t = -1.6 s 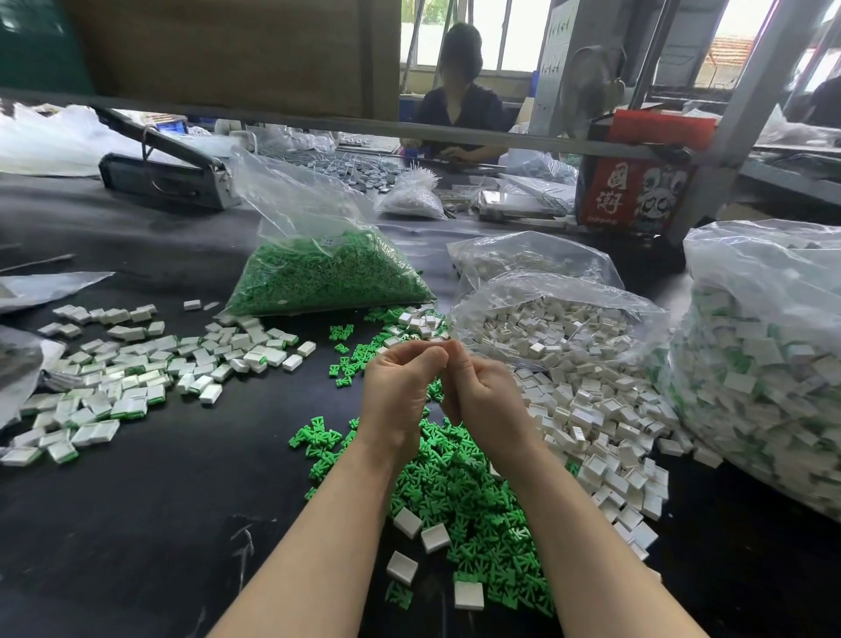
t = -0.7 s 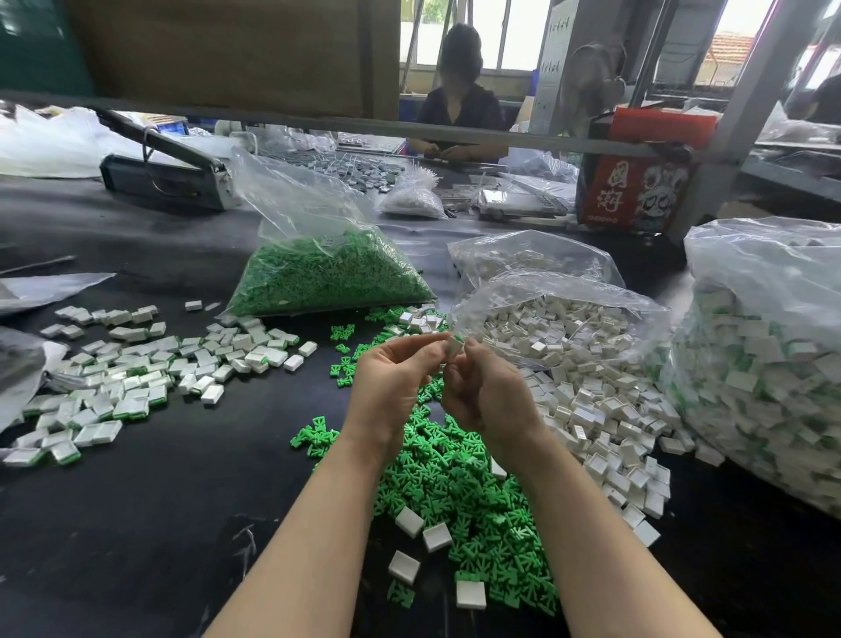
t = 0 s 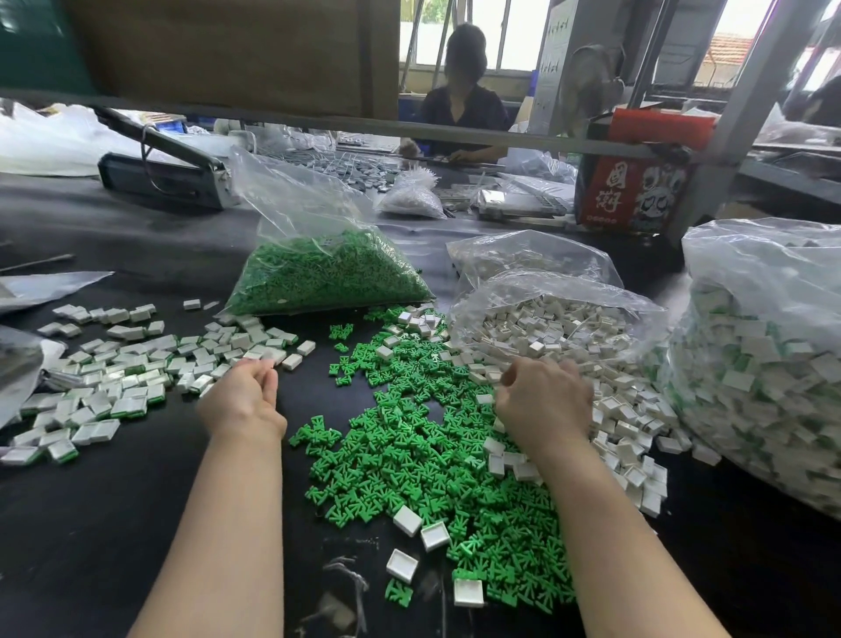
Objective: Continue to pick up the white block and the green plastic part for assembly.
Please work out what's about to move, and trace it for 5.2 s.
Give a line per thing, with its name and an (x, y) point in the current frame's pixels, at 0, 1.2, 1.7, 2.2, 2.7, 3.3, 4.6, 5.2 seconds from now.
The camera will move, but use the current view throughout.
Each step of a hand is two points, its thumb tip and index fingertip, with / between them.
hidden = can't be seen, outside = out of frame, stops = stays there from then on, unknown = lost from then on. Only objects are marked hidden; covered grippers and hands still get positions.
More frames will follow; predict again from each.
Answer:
left hand: (261, 364)/(261, 358) (431, 343)/(437, 332) (426, 335)/(436, 320) (431, 340)/(437, 327) (437, 340)/(429, 330) (449, 346)/(430, 337) (446, 336)/(447, 333) (448, 342)/(448, 338)
right hand: (506, 380)/(509, 376) (433, 393)/(437, 383) (413, 431)/(408, 412) (442, 387)/(434, 382) (464, 342)/(468, 329) (452, 347)/(450, 337) (459, 337)/(463, 325) (455, 340)/(453, 360)

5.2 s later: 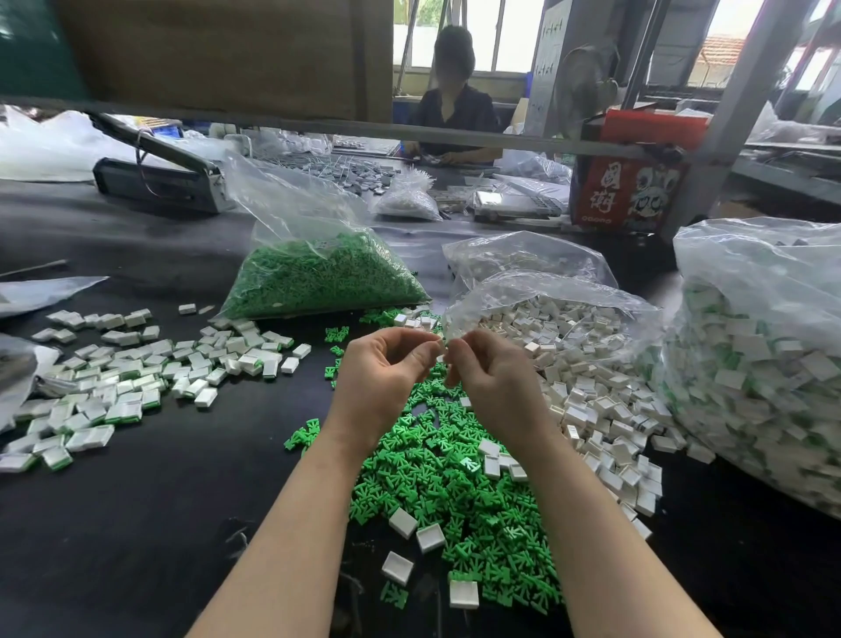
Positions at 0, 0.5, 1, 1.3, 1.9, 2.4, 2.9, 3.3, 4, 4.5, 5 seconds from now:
left hand: (442, 343)/(442, 340) (434, 350)/(438, 375) (435, 351)/(439, 368) (435, 350)/(438, 357) (434, 357)/(450, 364) (447, 356)/(464, 379) (439, 361)/(448, 382) (441, 360)/(456, 379) (442, 348)/(454, 338) (441, 350)/(446, 349) (441, 354)/(450, 349)
right hand: (449, 342)/(447, 361) (449, 350)/(451, 379) (445, 349)/(448, 377) (442, 355)/(443, 378) (439, 359)/(443, 382) (450, 358)/(460, 392) (443, 358)/(450, 392) (440, 372)/(437, 391) (452, 332)/(416, 364) (448, 338)/(420, 377) (445, 342)/(411, 376)

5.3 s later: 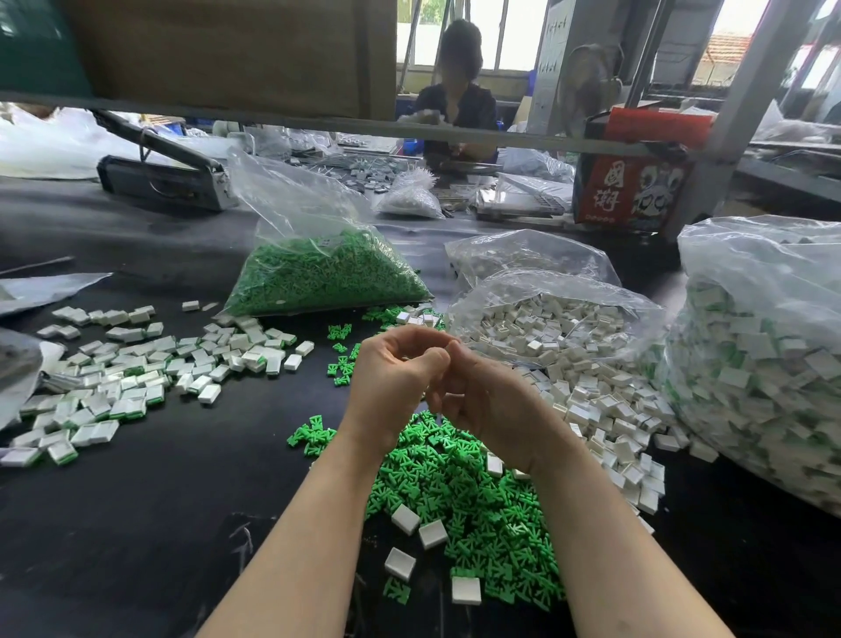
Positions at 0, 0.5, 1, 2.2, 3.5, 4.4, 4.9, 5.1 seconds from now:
white plastic block: hidden hidden hidden hidden hidden hidden (447, 363) (425, 354)
left hand: (444, 359)/(457, 351) (438, 355)/(451, 349) (441, 359)/(453, 356) (452, 355)/(464, 343) (258, 354)/(259, 342) (415, 362)/(424, 359) (459, 368)/(451, 372) (450, 359)/(446, 349)
right hand: (446, 345)/(417, 365) (442, 344)/(427, 385) (448, 344)/(437, 398) (461, 335)/(428, 383) (479, 374)/(483, 388) (469, 388)/(458, 378) (446, 366)/(456, 344) (447, 363)/(451, 337)

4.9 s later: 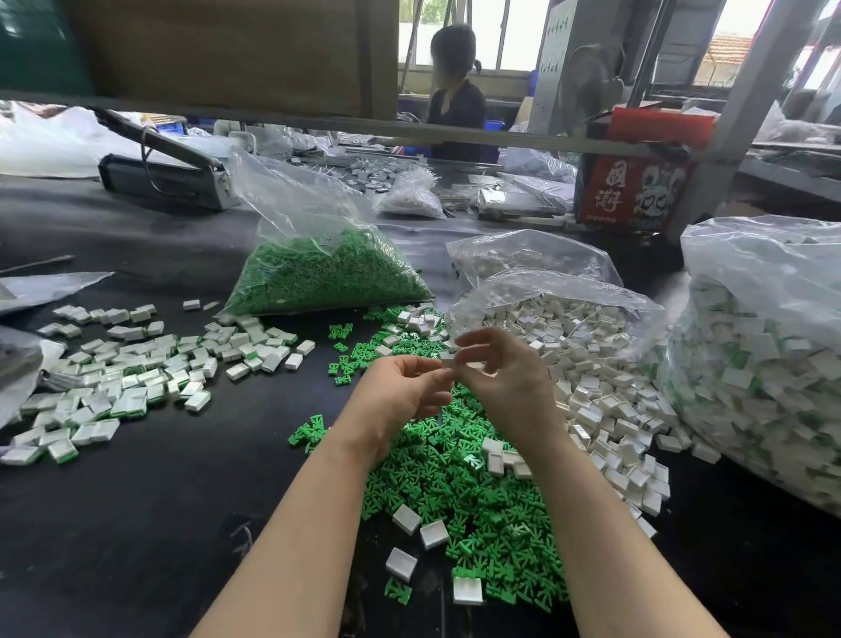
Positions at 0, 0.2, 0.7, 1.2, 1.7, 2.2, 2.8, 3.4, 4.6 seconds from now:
white plastic block: (448, 363) (426, 354) (421, 327) (421, 327) (444, 332) (445, 333) (446, 338) (449, 344) (444, 372)
green plastic part: hidden hidden hidden (463, 336) (460, 327) (453, 326) (450, 336) (451, 344) (445, 376)
left hand: (461, 368)/(453, 372) (452, 359)/(448, 349) (428, 329)/(429, 320) (424, 334)/(429, 316) (449, 336)/(446, 328) (452, 337)/(444, 333) (447, 343)/(449, 332) (439, 341)/(446, 373) (440, 369)/(434, 395)
right hand: (448, 365)/(458, 344) (449, 363)/(452, 337) (447, 407)/(440, 405) (468, 338)/(468, 326) (466, 327)/(470, 323) (462, 328)/(466, 323) (454, 333)/(456, 336) (459, 342)/(462, 371) (446, 376)/(462, 399)

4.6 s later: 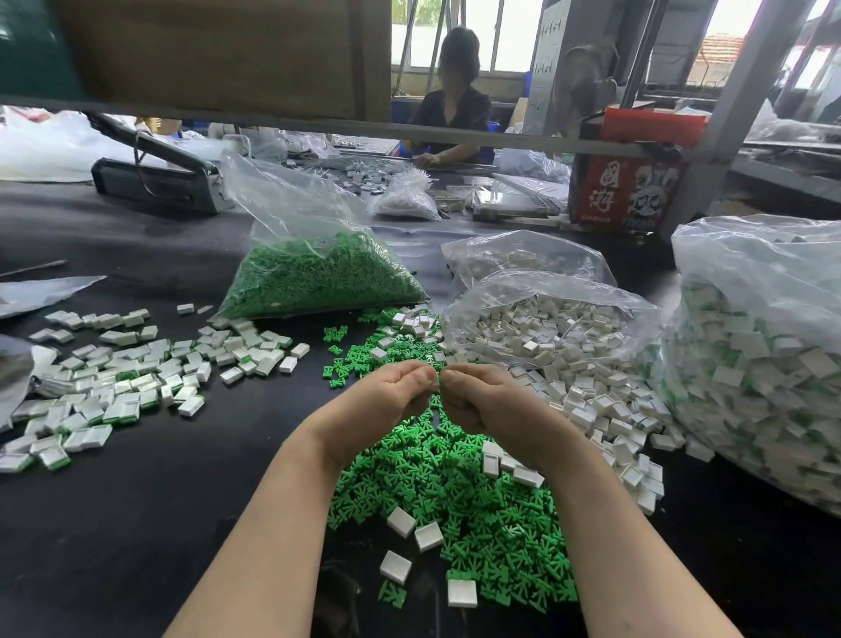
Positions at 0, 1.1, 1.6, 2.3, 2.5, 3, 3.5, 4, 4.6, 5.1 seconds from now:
white plastic block: (438, 374) (438, 346) (434, 350) (436, 349) (434, 349) (439, 347) (439, 353) (443, 351) (448, 348) (442, 343)
green plastic part: (439, 378) hidden hidden hidden hidden hidden hidden hidden (448, 335) (445, 340)
left hand: (434, 371)/(428, 397) (436, 344)/(431, 377) (436, 356)/(443, 375) (440, 356)/(450, 374) (440, 357)/(453, 375) (443, 345)/(453, 373) (442, 355)/(463, 379) (439, 354)/(456, 376) (439, 337)/(452, 337) (440, 339)/(446, 338)
right hand: (439, 377)/(455, 401) (446, 331)/(455, 376) (438, 343)/(443, 381) (440, 344)/(444, 383) (438, 345)/(439, 383) (444, 334)/(455, 382) (442, 343)/(455, 389) (443, 336)/(434, 384) (476, 318)/(445, 376) (450, 327)/(410, 354)

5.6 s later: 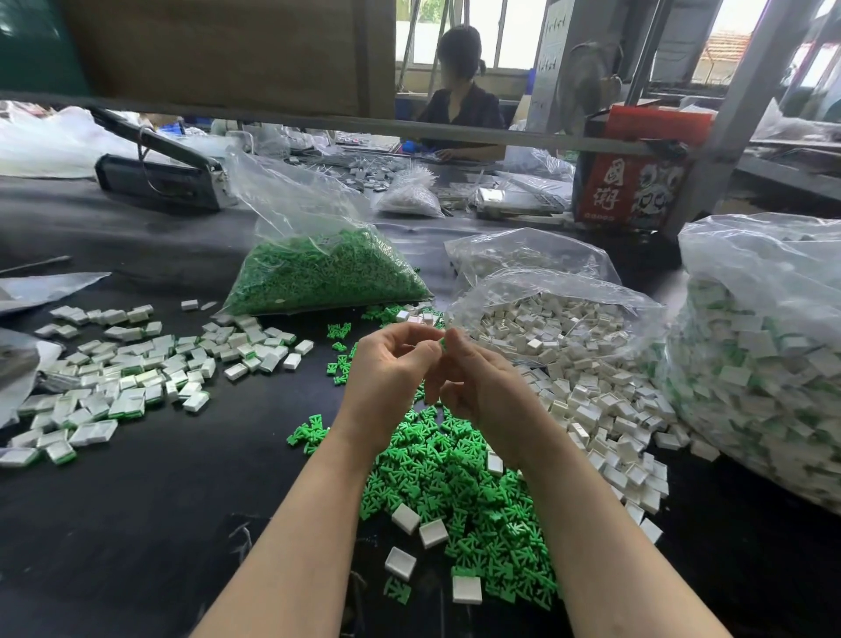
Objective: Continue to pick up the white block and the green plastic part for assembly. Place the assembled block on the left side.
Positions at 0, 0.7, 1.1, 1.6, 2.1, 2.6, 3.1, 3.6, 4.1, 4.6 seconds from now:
white plastic block: hidden hidden hidden hidden (456, 339) (444, 346) (358, 343) hidden hidden hidden
green plastic part: hidden hidden hidden hidden (456, 335) (444, 337) (356, 337) hidden hidden hidden
left hand: (437, 342)/(446, 341) (438, 353)/(448, 352) (440, 356)/(450, 355) (445, 355)/(457, 341) (451, 346)/(456, 327) (445, 349)/(444, 327) (357, 345)/(353, 332) (297, 356)/(293, 344) (254, 349)/(255, 340) (416, 375)/(422, 367)
right hand: (446, 330)/(422, 369) (444, 341)/(420, 371) (443, 339)/(426, 381) (444, 343)/(433, 380) (470, 322)/(446, 367) (461, 334)/(450, 375) (473, 341)/(465, 375) (471, 344)/(465, 378) (445, 396)/(448, 396) (462, 387)/(466, 379)

